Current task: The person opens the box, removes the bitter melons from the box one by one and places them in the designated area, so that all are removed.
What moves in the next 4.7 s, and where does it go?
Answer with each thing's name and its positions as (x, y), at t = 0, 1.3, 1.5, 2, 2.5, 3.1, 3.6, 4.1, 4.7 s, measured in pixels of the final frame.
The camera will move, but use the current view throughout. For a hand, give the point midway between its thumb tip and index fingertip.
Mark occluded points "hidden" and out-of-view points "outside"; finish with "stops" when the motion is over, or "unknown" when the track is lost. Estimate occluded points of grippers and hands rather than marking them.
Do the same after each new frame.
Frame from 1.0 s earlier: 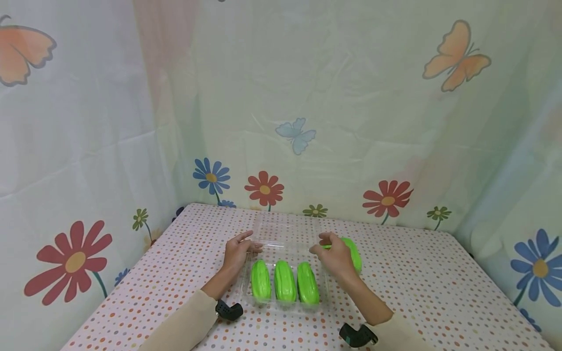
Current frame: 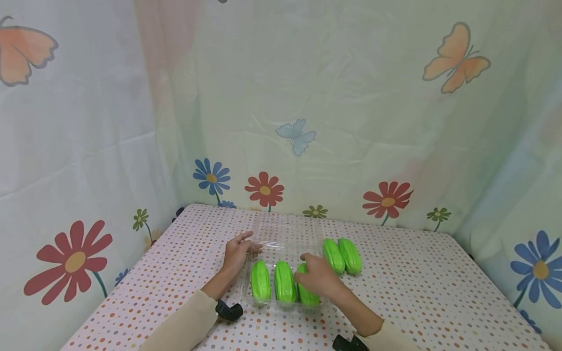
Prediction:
green bitter melon: (308, 287) hidden hidden (293, 278) (294, 269) (295, 262) (298, 256) (307, 251) (320, 243)
right hand: (311, 265) (306, 281) (305, 276) (301, 265) (298, 260) (299, 253) (302, 247) (310, 244) (324, 236)

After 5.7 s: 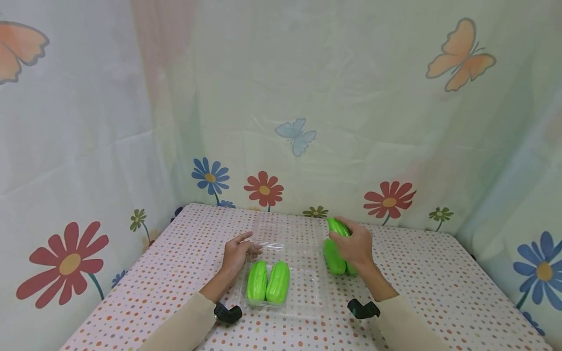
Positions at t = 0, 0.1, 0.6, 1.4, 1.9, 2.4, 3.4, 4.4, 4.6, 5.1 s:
green bitter melon: (341, 232) (346, 230) (355, 231) (364, 244) (365, 250) (366, 254) (366, 255) hidden hidden (368, 256)
right hand: (347, 224) (351, 222) (362, 221) (372, 229) (375, 234) (373, 238) (379, 237) (371, 229) (361, 229) (340, 234)

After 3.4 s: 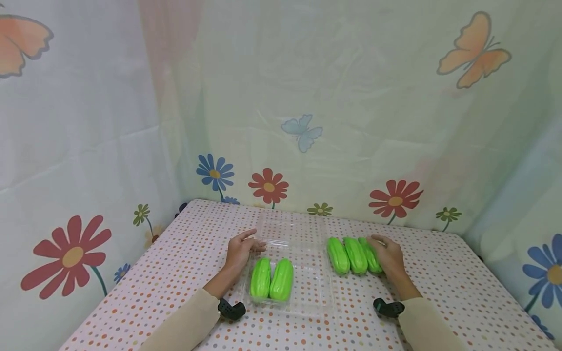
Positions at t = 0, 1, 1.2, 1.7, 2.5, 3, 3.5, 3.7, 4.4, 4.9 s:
right hand: (384, 237) (377, 228) (367, 228) (344, 233) (311, 244) (297, 256) (294, 260) (291, 262) (291, 269) (297, 273)

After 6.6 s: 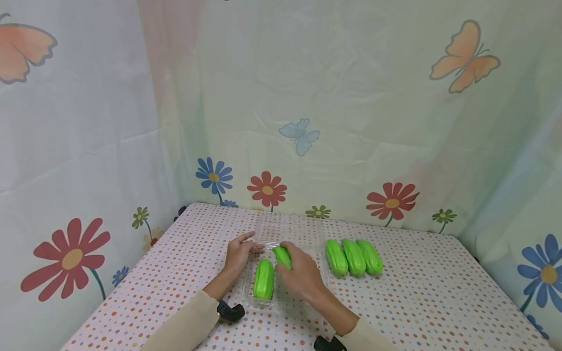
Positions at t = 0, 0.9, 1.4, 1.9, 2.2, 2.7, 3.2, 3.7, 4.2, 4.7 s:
green bitter melon: (285, 261) (306, 249) (321, 241) (331, 237) (338, 234) (352, 233) (364, 234) (373, 235) (381, 235) (387, 240)
right hand: (292, 252) (312, 242) (328, 233) (338, 229) (347, 227) (362, 226) (374, 227) (380, 227) (390, 227) (400, 229)

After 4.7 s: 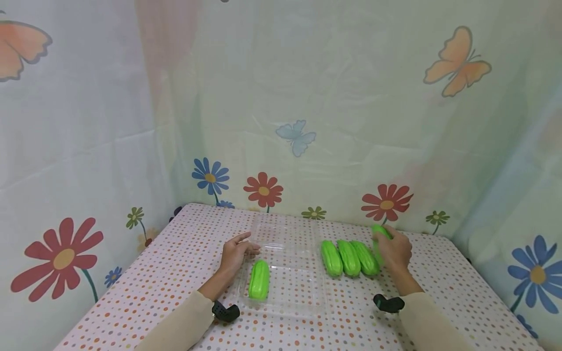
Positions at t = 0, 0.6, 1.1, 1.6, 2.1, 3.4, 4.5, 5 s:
green bitter melon: (381, 241) (381, 255) (379, 260) stops
right hand: (394, 230) (392, 242) (391, 243) (400, 242) (381, 229) (310, 242) (273, 260) (270, 270)

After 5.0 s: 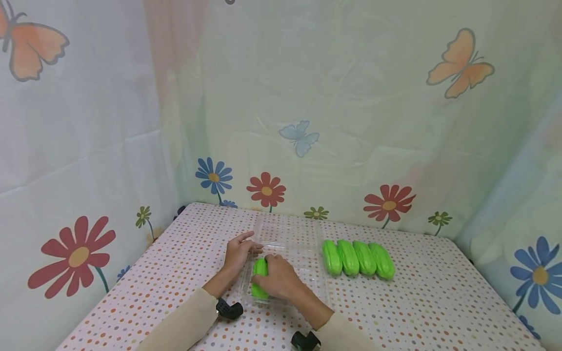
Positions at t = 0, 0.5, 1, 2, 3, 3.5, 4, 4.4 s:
green bitter melon: (261, 278) (263, 277) (263, 276) (270, 270) (290, 255) (307, 245) (321, 242) (337, 237)
right hand: (273, 269) (272, 271) (275, 275) (277, 264) (297, 248) (315, 236) (329, 233) (346, 229)

